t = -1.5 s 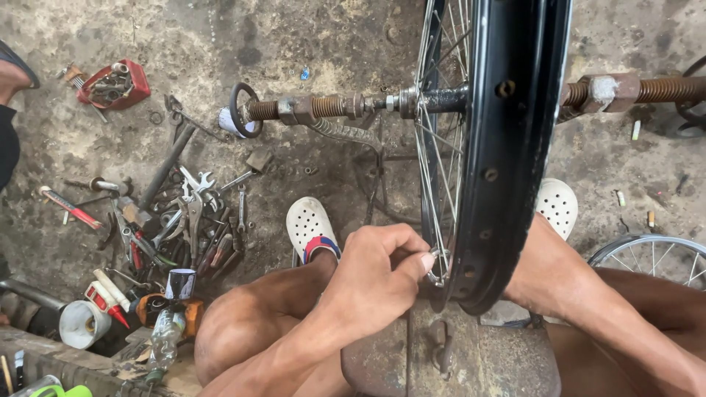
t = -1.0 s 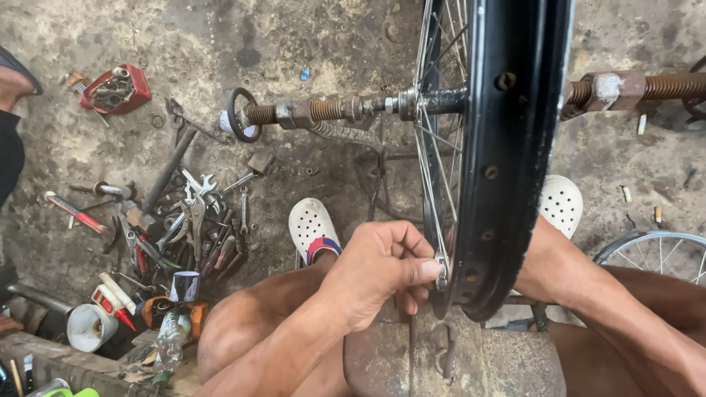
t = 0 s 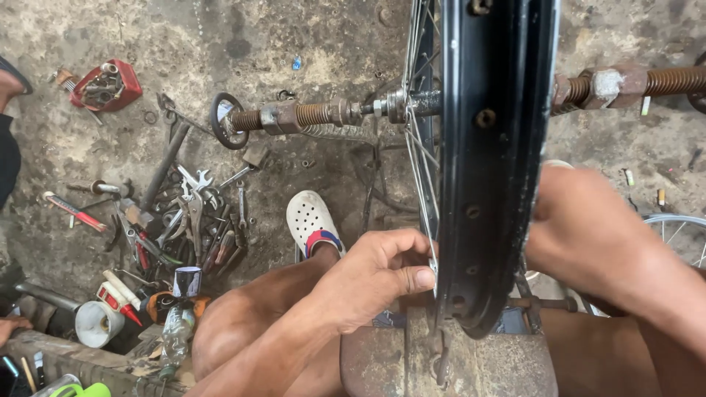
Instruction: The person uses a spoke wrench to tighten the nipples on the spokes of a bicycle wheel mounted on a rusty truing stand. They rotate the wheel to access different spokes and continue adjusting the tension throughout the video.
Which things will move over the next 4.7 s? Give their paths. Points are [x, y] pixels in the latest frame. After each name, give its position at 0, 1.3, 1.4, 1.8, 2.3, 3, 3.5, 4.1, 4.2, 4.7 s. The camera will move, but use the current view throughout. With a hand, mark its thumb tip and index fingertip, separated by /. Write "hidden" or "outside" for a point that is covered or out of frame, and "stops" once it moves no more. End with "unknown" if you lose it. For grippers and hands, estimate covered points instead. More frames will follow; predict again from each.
black-rimmed spoked bicycle wheel: [481, 138] [389, 135] [390, 132] [377, 127] [385, 128] [378, 127] [405, 139] [474, 138] [476, 138] [459, 142]
left hand: [435, 276]/[442, 266] [441, 278]/[436, 258] [442, 276]/[437, 264] [438, 274]/[437, 254] [420, 288]/[415, 257] [400, 255]/[411, 262] [437, 265]/[449, 256] [436, 276]/[435, 263] [431, 274]/[431, 261] [450, 266]/[412, 274]
right hand: [474, 235]/[484, 231] [439, 241]/[456, 152] [447, 237]/[458, 152] [442, 233]/[460, 151] [446, 235]/[464, 151] [440, 240]/[466, 156] [457, 236]/[456, 153] [455, 227]/[444, 237] [454, 235]/[440, 237] [445, 247]/[434, 214]

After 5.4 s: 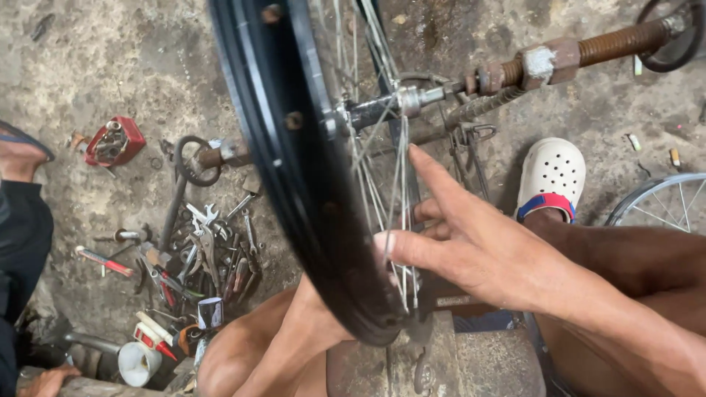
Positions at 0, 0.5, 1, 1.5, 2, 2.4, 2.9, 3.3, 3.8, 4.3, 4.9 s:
black-rimmed spoked bicycle wheel: [333, 149] [317, 152] [409, 154] [421, 148] [376, 159] [329, 155] [385, 164] [435, 148] [431, 152] [412, 157] [443, 151]
round metal spoke wrench: hidden hidden hidden [401, 296] hidden hidden hidden hidden [394, 289] [389, 295] [367, 273]
left hand: [394, 288]/[384, 266] [384, 272]/[394, 266] [399, 282]/[404, 267] [402, 278]/[396, 276] [380, 279]/[393, 272] [405, 287]/[400, 261] [400, 278]/[407, 270] [394, 288]/[398, 278] [402, 291]/[388, 275] [387, 301]/[377, 294] [361, 274]/[359, 270]
right hand: [391, 242]/[414, 146] [382, 248]/[410, 159] [406, 248]/[396, 219] [405, 235]/[421, 163] [399, 248]/[391, 178] [390, 251]/[415, 161] [397, 254]/[388, 215] [412, 248]/[422, 244] [411, 247]/[431, 168] [406, 246]/[420, 167] [411, 256]/[427, 163]

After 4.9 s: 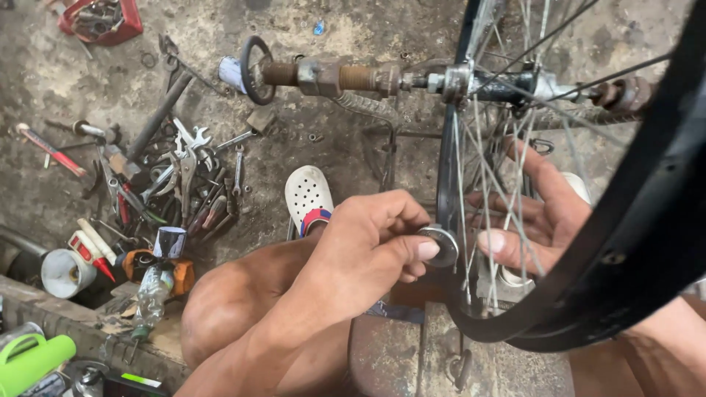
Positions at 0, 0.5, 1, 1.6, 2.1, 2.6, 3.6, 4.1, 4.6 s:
black-rimmed spoked bicycle wheel: [560, 135] [557, 141] [513, 139] [465, 126] [431, 103] [441, 99] [419, 79] [416, 74] [401, 77]
round metal spoke wrench: [438, 245] [453, 260] [431, 232] [430, 229] [429, 227] [431, 243] [458, 265] [477, 273] [475, 274]
left hand: [432, 244]/[428, 239] [450, 258]/[452, 253] [432, 237]/[429, 233] [435, 220]/[444, 218] [424, 244]/[419, 226] [434, 244]/[427, 236] [451, 264]/[439, 255] [465, 268]/[461, 262] [470, 267]/[469, 259]
right hand: [489, 239]/[516, 146] [482, 238]/[477, 213] [488, 235]/[478, 191] [524, 228]/[502, 142] [505, 210]/[511, 146] [514, 196]/[517, 145] [508, 217]/[500, 171] [503, 223]/[498, 175] [499, 224]/[496, 173]

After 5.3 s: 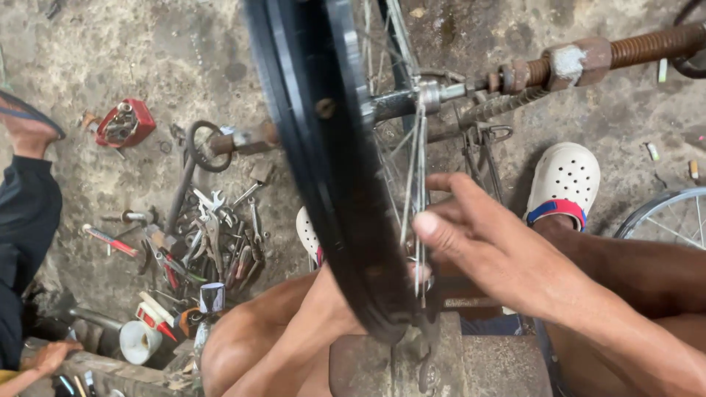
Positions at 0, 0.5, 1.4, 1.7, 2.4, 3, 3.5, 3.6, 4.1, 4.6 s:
black-rimmed spoked bicycle wheel: [347, 143] [402, 141] [449, 122] [450, 124] [410, 135] [330, 146] [326, 147] [325, 144] [319, 143] [319, 146]
round metal spoke wrench: [421, 271] [418, 271] [413, 271] [411, 279] [414, 282] [416, 285] [422, 285] [417, 280] [411, 284] [420, 288]
left hand: [412, 273]/[413, 260] [408, 259]/[416, 254] [398, 275]/[389, 284] [395, 283]/[408, 279] [410, 275]/[409, 258] [406, 267]/[391, 270] [404, 269]/[395, 265] [403, 266]/[398, 250] [397, 277]/[402, 285] [420, 291]/[399, 264]
right hand: [423, 219]/[421, 186] [428, 268]/[415, 255] [433, 278]/[427, 264] [439, 280]/[425, 256] [426, 276]/[406, 258] [429, 275]/[425, 259] [423, 278]/[426, 280] [425, 283]/[427, 279] [435, 277]/[440, 266] [438, 254]/[437, 246]

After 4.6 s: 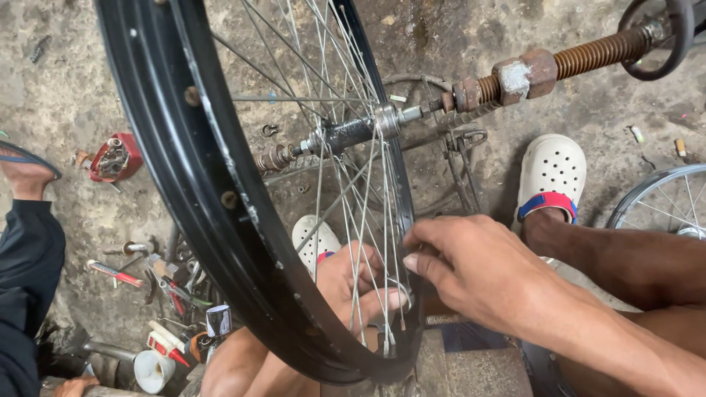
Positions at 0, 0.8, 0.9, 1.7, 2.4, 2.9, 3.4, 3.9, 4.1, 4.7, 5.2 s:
black-rimmed spoked bicycle wheel: [287, 165] [313, 158] [325, 155] [421, 131] [420, 133] [422, 145] [407, 151] [388, 159] [396, 148] [426, 140] [332, 142]
round metal spoke wrench: [399, 294] hidden hidden [336, 271] [333, 283] [340, 288] [357, 292] [375, 298] [384, 295] [399, 279] [400, 276]
left hand: [399, 298]/[379, 272] [334, 265]/[334, 255] [330, 265]/[327, 254] [331, 281]/[321, 268] [329, 293]/[320, 281] [335, 302]/[328, 274] [348, 298]/[348, 280] [366, 303]/[366, 283] [373, 300]/[378, 282] [397, 291]/[403, 278] [385, 289]/[389, 256]
right hand: [410, 263]/[411, 253] [399, 266]/[403, 240] [399, 265]/[404, 241] [409, 277]/[398, 255] [406, 274]/[407, 267] [432, 269]/[437, 253] [444, 273]/[451, 254] [437, 265]/[453, 256] [435, 260]/[440, 245] [431, 283]/[423, 261] [423, 274]/[439, 256]

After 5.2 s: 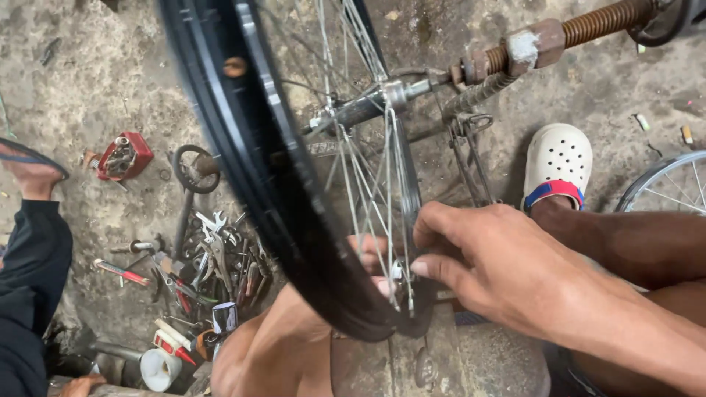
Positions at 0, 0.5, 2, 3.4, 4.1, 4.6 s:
black-rimmed spoked bicycle wheel: [320, 138] [260, 152] [276, 149] [312, 137] [302, 143] [300, 142]
round metal spoke wrench: [397, 271] [388, 276] [391, 291] [405, 289] [400, 285] [401, 283]
left hand: [382, 285]/[386, 251] [378, 291]/[390, 267] [376, 293]/[359, 271] [398, 298]/[387, 274] [388, 288]/[385, 276] [394, 290]/[399, 262]
right hand: [419, 267]/[435, 248] [430, 261]/[435, 239] [404, 234]/[410, 203] [390, 238]/[391, 178] [390, 239]/[387, 191] [391, 236]/[390, 187]

